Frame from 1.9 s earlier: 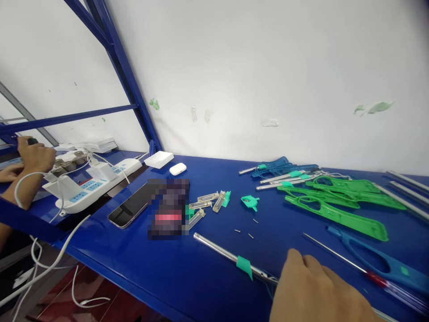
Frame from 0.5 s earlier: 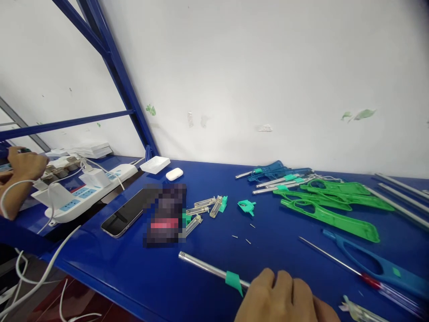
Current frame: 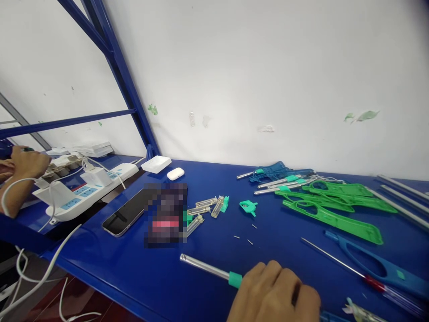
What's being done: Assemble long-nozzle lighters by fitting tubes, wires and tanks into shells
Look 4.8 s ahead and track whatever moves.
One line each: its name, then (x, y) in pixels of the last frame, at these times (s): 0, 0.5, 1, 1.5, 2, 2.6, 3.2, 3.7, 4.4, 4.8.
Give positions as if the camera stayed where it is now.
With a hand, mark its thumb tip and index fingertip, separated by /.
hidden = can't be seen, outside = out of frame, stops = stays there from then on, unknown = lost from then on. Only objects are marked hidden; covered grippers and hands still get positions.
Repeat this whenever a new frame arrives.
clear fuel tank: (363, 314) (363, 314) (372, 318) outside outside outside outside outside outside outside

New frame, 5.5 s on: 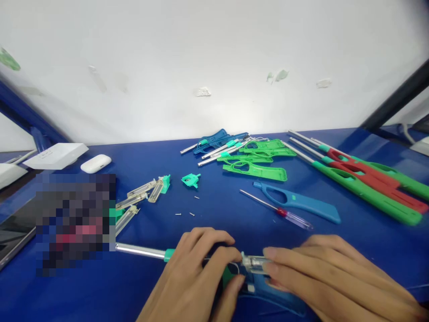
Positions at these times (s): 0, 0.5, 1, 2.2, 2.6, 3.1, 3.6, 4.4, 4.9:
blue lighter body with metal nozzle: (211, 271) (213, 274) (210, 270) (213, 265) (212, 264) (214, 267) (214, 261) (215, 261) (219, 263)
clear fuel tank: (265, 261) (264, 267) (263, 270) (265, 269) (266, 269) (267, 274) (270, 265) (277, 255) (277, 255)
blue shell cover: (298, 201) (298, 201) (298, 201) (298, 201) (298, 201) (298, 201) (298, 201) (298, 201) (309, 194)
left hand: (228, 263)/(242, 263) (251, 269)/(248, 247) (248, 286)/(240, 254) (244, 279)/(241, 264) (247, 285)/(246, 272) (242, 282)/(242, 278) (251, 282)/(251, 268) (228, 270)/(242, 245) (232, 278)/(240, 237)

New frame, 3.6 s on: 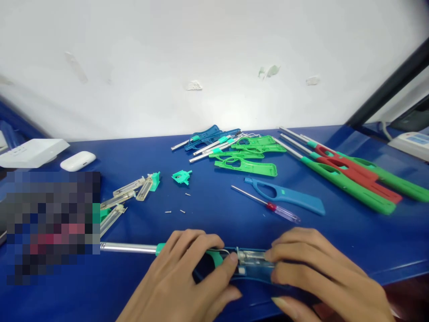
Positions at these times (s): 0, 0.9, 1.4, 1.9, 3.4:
clear fuel tank: (257, 259) (264, 249) (264, 249) hidden hidden
blue shell cover: (286, 195) (286, 195) (296, 188) (240, 259) (238, 260)
left hand: (240, 276)/(241, 262) (217, 266)/(231, 240) (221, 273)/(230, 233) (184, 271)/(197, 233) (200, 264)/(208, 251)
right hand: (277, 288)/(278, 290) (312, 212)/(305, 189) (313, 213)/(306, 198) (287, 266)/(276, 263) (285, 263)/(274, 254)

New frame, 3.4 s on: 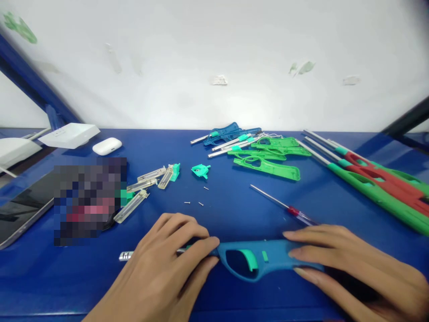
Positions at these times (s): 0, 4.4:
blue lighter body with metal nozzle: (218, 256) (245, 258)
blue shell cover: (265, 258) (281, 263)
left hand: (219, 256)/(226, 245) (207, 258)/(223, 237)
right hand: (305, 271)/(294, 259) (273, 273)/(268, 240)

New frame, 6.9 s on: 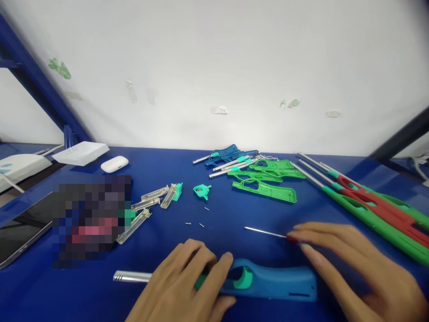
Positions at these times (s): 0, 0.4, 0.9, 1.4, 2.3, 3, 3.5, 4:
blue lighter body with metal nozzle: (227, 281) (229, 281) (229, 281) (229, 281) (229, 281) (229, 281) (229, 281) (242, 279)
red-handled screwdriver: (288, 237) (295, 232) (297, 234) (331, 238) (367, 262) (377, 271) (415, 292) hidden
small silver screw: (188, 223) (188, 223) hidden hidden (282, 265) (278, 265) (281, 269) hidden
left hand: (229, 288)/(231, 258) (179, 242)/(193, 233) (179, 222)/(185, 232) unknown
right hand: (305, 255)/(293, 236) (304, 245)/(300, 233) (302, 242)/(298, 236) (343, 235)/(335, 241) (379, 242)/(364, 263) (392, 254)/(369, 266) outside/(399, 296) unknown

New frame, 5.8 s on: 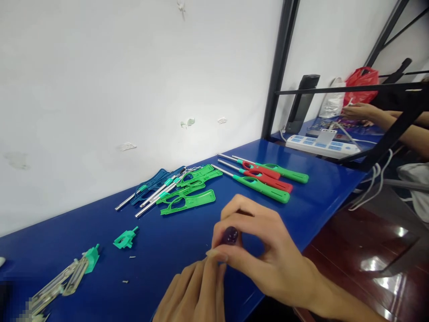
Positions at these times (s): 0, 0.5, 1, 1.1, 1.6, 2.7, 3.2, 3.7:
red-handled screwdriver: (230, 237) (223, 249) (216, 259) (208, 257) (201, 261) (204, 256) (202, 266) (194, 269)

